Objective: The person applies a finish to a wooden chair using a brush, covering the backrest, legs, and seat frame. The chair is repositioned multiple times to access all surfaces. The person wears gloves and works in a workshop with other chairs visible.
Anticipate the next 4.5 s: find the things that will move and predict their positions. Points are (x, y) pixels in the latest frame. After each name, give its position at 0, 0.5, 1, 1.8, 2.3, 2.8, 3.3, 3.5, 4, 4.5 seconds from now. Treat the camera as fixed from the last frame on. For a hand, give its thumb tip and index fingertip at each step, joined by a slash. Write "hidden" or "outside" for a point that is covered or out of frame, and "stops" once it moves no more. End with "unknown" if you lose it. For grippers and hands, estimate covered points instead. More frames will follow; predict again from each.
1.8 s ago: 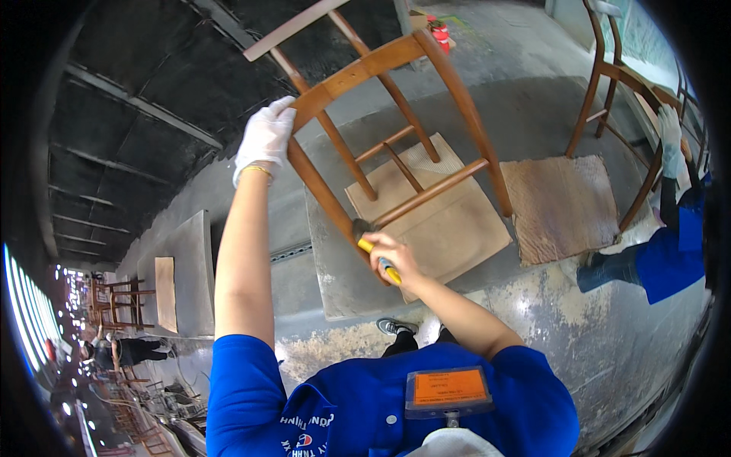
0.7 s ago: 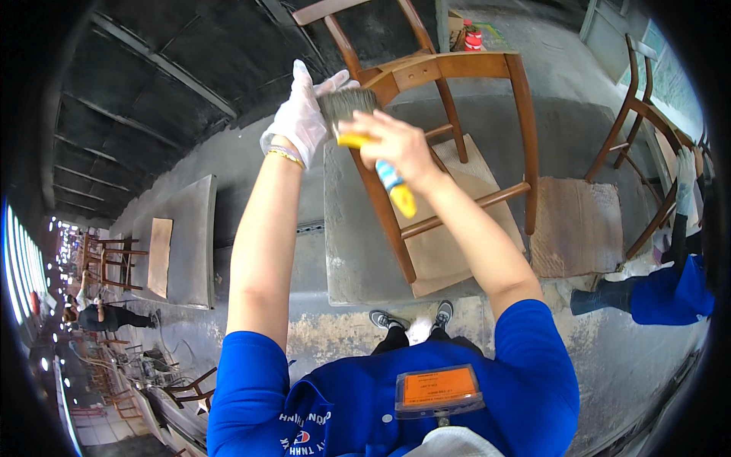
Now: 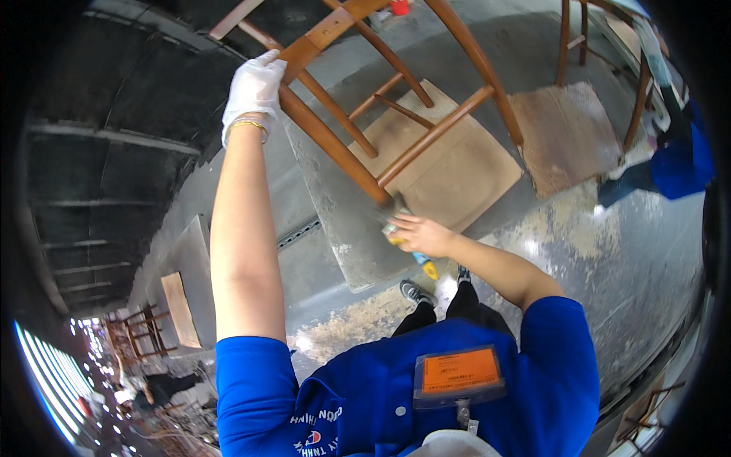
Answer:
brown wooden chair frame: (348, 69) (351, 71) (361, 60) (397, 37) (412, 48) (453, 80) (425, 61) (440, 72) (486, 47) (467, 33)
yellow-handled paintbrush: (408, 238) (433, 225) (455, 225) (461, 154) (556, 188) (573, 250) (588, 220) (592, 210) (586, 214) (613, 136)
left hand: (281, 61)/(276, 54) (285, 52)/(282, 44) (290, 51)/(290, 41) (313, 69)/(303, 64) (430, 144)/(418, 133) (473, 127)/(475, 130) (477, 80)/(480, 85) (507, 78)/(496, 92) (464, 102)/(445, 109) (362, 31)/(369, 51)
right hand: (409, 247)/(406, 246) (427, 217)/(436, 216) (445, 215)/(453, 219) (458, 161)/(458, 160) (548, 192)/(553, 186) (571, 252)/(575, 248) (586, 223)/(587, 217) (590, 212)/(590, 207) (583, 213)/(584, 209) (615, 133)/(620, 134)

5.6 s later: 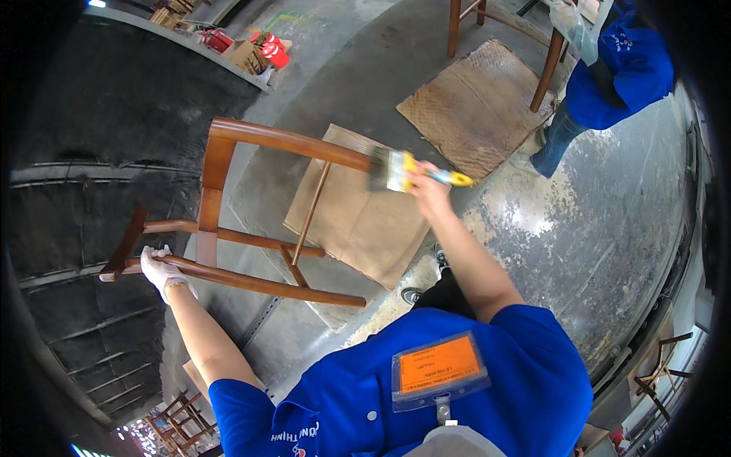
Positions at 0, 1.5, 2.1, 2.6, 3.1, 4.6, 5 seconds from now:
brown wooden chair frame: (228, 200) (227, 199) (227, 179) (228, 190) (236, 184) (274, 201) (285, 174)
yellow-handled paintbrush: (411, 173) (263, 193) (167, 267) (198, 270) (408, 269) (506, 206) (389, 152)
left hand: (145, 247)/(150, 255) (160, 245)/(166, 249) (123, 271)/(129, 245) (134, 238)/(142, 237) (130, 214)/(134, 225) (309, 136)/(294, 135) (356, 232)/(337, 224)
right hand: (406, 174)/(414, 170) (261, 204)/(262, 215) (180, 273)/(181, 272) (213, 280)/(210, 280) (395, 273)/(394, 268) (500, 202)/(507, 198) (400, 149)/(417, 142)

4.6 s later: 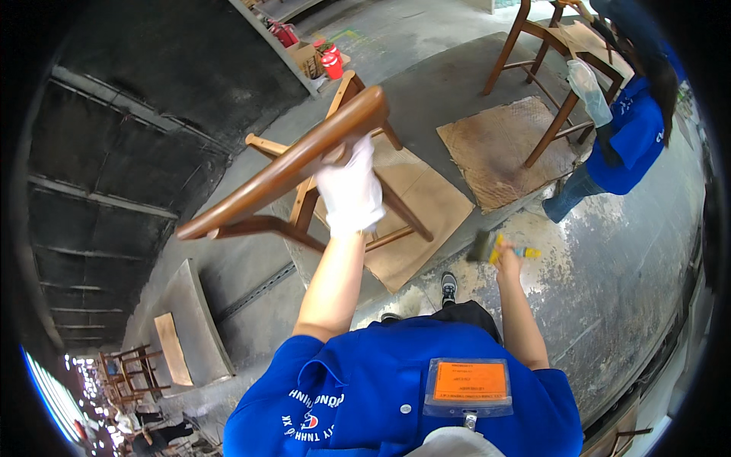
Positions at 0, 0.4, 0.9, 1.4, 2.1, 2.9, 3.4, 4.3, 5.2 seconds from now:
brown wooden chair frame: (318, 177) (327, 164) (327, 164) (327, 164) (327, 164) (327, 164) (328, 155) (285, 160) (271, 153)
yellow-handled paintbrush: (500, 249) (414, 170) (439, 174) (403, 156) (242, 264) (348, 233) (486, 275) (392, 139) (428, 183)
left hand: (361, 137)/(349, 134) (367, 231)/(353, 220) (340, 340)/(337, 337) (313, 308)/(312, 306) (307, 325)/(305, 323) (302, 291)/(298, 287) (266, 161)/(261, 155) (193, 155)/(206, 171) (214, 164)/(218, 173)
right hand: (496, 244)/(503, 242) (422, 170)/(437, 169) (427, 161)/(441, 166) (393, 156)/(396, 169) (244, 268)/(246, 272) (340, 224)/(349, 225) (484, 266)/(493, 265) (392, 139)/(400, 135) (424, 186)/(428, 185)

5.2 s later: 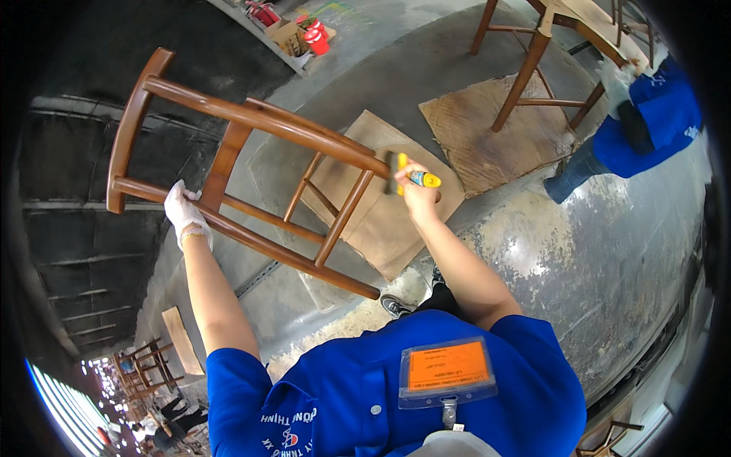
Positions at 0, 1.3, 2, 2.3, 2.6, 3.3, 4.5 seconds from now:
brown wooden chair frame: (234, 160) (232, 173) (226, 187) (233, 184) (235, 181) (233, 183) (286, 172)
yellow-handled paintbrush: (408, 175) (385, 207) (286, 264) (385, 297) (403, 269) (432, 273) (501, 230)
left hand: (179, 181)/(184, 191) (193, 190)/(204, 197) (154, 173)/(161, 171) (164, 160)/(167, 168) (163, 162)/(167, 162) (169, 176)/(173, 182) (258, 248)/(232, 250)
right hand: (404, 178)/(407, 177) (375, 230)/(372, 232) (287, 271)/(290, 269) (389, 312)/(389, 311) (393, 274)/(401, 273) (426, 269)/(428, 267) (496, 227)/(500, 222)

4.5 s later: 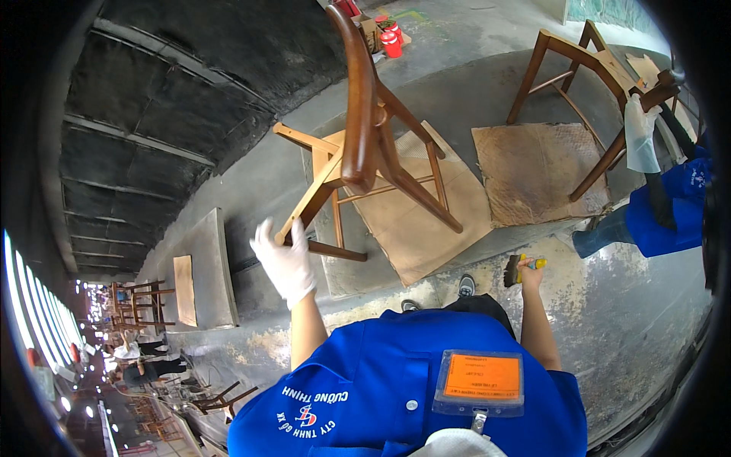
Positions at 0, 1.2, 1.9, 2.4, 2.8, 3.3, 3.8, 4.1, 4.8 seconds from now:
brown wooden chair frame: (348, 160) (340, 133) (353, 114) (338, 113) (341, 114) (339, 108) (337, 105) (329, 106) (331, 111)
yellow-handled paintbrush: (523, 268) (467, 175) (463, 167) (422, 101) (463, 154) (462, 176) (317, 136) (311, 134) (375, 284)
left hand: (303, 221)/(277, 217) (289, 188)/(282, 185) (272, 141)/(268, 144) (274, 143)/(268, 142) (271, 145)/(267, 144) (269, 129)/(262, 128) (250, 130)/(260, 128) (229, 132)/(257, 126) (273, 119)/(277, 127)
right hand: (519, 264)/(524, 261) (463, 173)/(473, 175) (460, 171)/(469, 174) (408, 91)/(416, 92) (463, 157)/(472, 157) (451, 174)/(454, 176) (321, 145)/(322, 149) (305, 147)/(311, 154) (370, 290)/(369, 291)

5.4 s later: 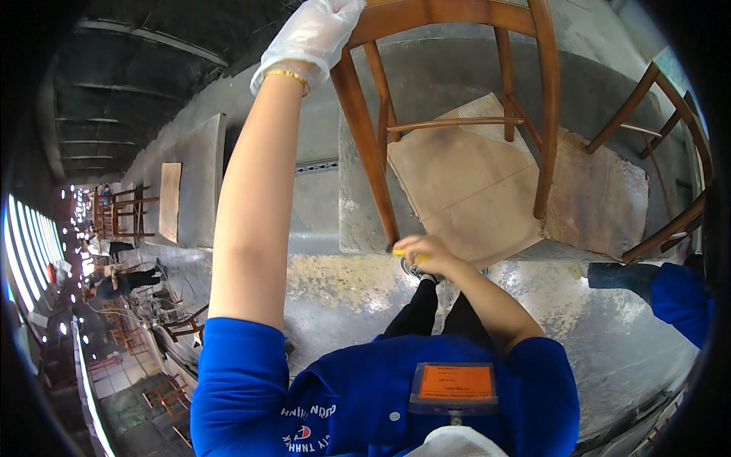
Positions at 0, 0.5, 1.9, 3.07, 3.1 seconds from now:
brown wooden chair frame: (440, 40) (460, 54) (460, 124) stops
yellow-handled paintbrush: (409, 256) (459, 137) (390, 212) (570, 270) (584, 266)
left hand: (348, 17)/(349, 12) (364, 49)/(356, 48) (347, 269)/(348, 273) (327, 253)/(326, 254) (329, 255)/(327, 256)
right hand: (408, 256)/(408, 255) (453, 141)/(455, 141) (393, 223)/(408, 220) (564, 289)/(569, 300) (567, 278)/(573, 289)

